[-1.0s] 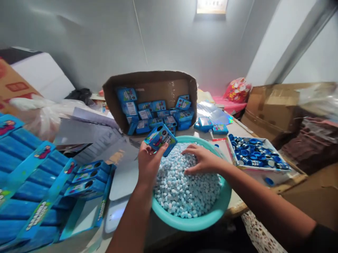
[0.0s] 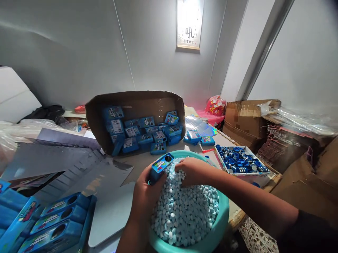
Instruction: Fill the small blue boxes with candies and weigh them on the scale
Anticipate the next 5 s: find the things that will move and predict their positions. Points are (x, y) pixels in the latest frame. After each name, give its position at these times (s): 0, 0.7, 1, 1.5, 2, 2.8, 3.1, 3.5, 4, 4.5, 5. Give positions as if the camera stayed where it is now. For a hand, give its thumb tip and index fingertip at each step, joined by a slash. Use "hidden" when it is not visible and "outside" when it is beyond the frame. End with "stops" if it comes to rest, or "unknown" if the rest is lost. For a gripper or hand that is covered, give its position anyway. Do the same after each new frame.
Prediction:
small blue candy box: (162, 168) (162, 170) (161, 173) (161, 172) (161, 172) (162, 171) (163, 175) (167, 177) (163, 176) (160, 176) (161, 175)
handful of pale blue candies: hidden (177, 152) (174, 154) (173, 154) (173, 153) (169, 154) (175, 152) (174, 152) (174, 151) (172, 157) (173, 161)
left hand: (166, 172)/(160, 163) (165, 175)/(161, 165) (166, 176)/(162, 164) (166, 176)/(162, 164) (166, 176)/(163, 164) (167, 175)/(163, 165) (168, 179)/(165, 166) (167, 183)/(166, 168) (167, 179)/(164, 167) stops
right hand: (182, 185)/(176, 176) (179, 161)/(173, 157) (176, 163)/(170, 158) (176, 166)/(168, 159) (176, 165)/(169, 159) (163, 130)/(169, 148) (175, 130)/(178, 148) (174, 132)/(177, 150) (175, 133)/(174, 151) (172, 135)/(168, 151) (174, 140)/(154, 155)

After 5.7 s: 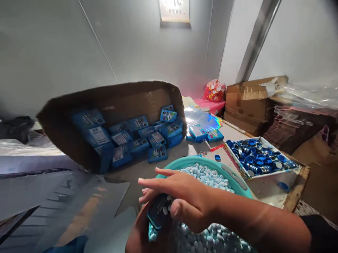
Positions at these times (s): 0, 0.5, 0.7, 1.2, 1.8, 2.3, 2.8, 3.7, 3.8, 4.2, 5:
small blue candy box: (160, 209) (164, 202) (162, 197) (160, 206) (158, 207) (156, 201) (154, 201) (164, 203) (164, 201) (161, 206) (160, 208)
pinch of pale blue candies: hidden hidden hidden hidden hidden hidden hidden (179, 161) (173, 167) (172, 180) (172, 187)
left hand: (170, 201)/(162, 191) (172, 206)/(161, 191) (173, 204)/(160, 192) (170, 204)/(158, 194) (172, 205)/(159, 194) (165, 205)/(154, 197) (163, 204)/(151, 197) (170, 209)/(160, 197) stops
right hand: (170, 207)/(137, 179) (170, 175)/(156, 169) (163, 185)/(159, 179) (169, 193)/(167, 204) (167, 188)/(167, 196) (179, 170)/(167, 169) (188, 216)/(177, 193) (171, 173)/(168, 164) (166, 180)/(163, 169) (164, 193)/(160, 185) (159, 203)/(160, 197)

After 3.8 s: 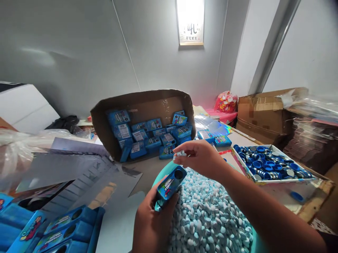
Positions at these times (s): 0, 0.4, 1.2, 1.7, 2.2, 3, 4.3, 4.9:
pinch of pale blue candies: (180, 154) (178, 163) (178, 168) hidden hidden hidden hidden hidden
right hand: (174, 161)/(173, 156) (171, 171)/(169, 166) (168, 176)/(168, 174) (171, 158)/(173, 173) (171, 159)/(170, 174) (177, 166)/(180, 173) (188, 193)/(180, 183) (192, 185)/(185, 188)

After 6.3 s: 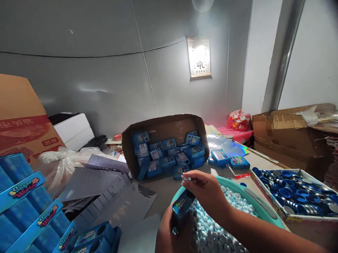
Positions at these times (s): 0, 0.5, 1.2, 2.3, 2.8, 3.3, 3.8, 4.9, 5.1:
pinch of pale blue candies: hidden hidden hidden hidden hidden hidden (202, 189) (190, 181) (193, 181)
right hand: (182, 182)/(181, 179) (183, 183)/(183, 181) (186, 178)/(187, 181) (196, 191)/(183, 172) (197, 186)/(191, 183) unknown

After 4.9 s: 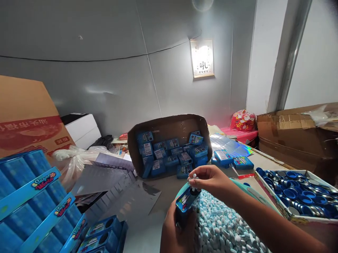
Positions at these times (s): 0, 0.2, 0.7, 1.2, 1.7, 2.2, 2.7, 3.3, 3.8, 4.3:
small blue candy box: (187, 202) (187, 203) (187, 203) (186, 203) (184, 201) (185, 204) (187, 204) (133, 235) (135, 248) (135, 248)
pinch of pale blue candies: (193, 178) (195, 179) (195, 182) (197, 184) (195, 182) hidden hidden hidden hidden hidden
left hand: (191, 207)/(185, 199) (192, 207)/(185, 200) (191, 207)/(184, 198) (191, 206)/(185, 201) (191, 205)/(175, 192) (191, 206)/(174, 193) (193, 209)/(179, 194) (135, 236)/(125, 225) (104, 231)/(102, 221) (95, 236)/(70, 237)
right hand: (188, 183)/(189, 180) (189, 188)/(191, 184) (191, 189)/(190, 189) (191, 192)/(187, 189) (193, 190)/(184, 183) (192, 182)/(182, 185) (198, 184)/(190, 192) (202, 228)/(194, 224) (203, 216)/(202, 217) (202, 214)/(198, 206)

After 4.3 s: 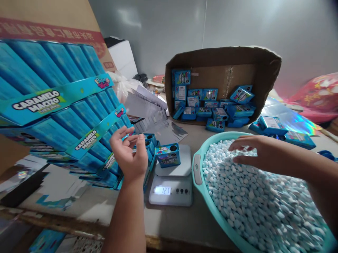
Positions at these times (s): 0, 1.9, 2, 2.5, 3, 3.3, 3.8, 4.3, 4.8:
left hand: (143, 136)/(127, 128) (145, 138)/(120, 120) (145, 138)/(121, 121) (141, 136)/(133, 124) (147, 136)/(140, 127) (146, 135)/(141, 128) (145, 136)/(141, 129) (139, 136)/(135, 128) (143, 135)/(143, 130)
right hand: (234, 160)/(229, 154) (175, 145)/(174, 148) (179, 146)/(176, 148) (180, 145)/(178, 149) (175, 148)/(173, 150) (173, 148)/(164, 154) (187, 142)/(172, 145) (229, 180)/(222, 180) (231, 169)/(227, 176)

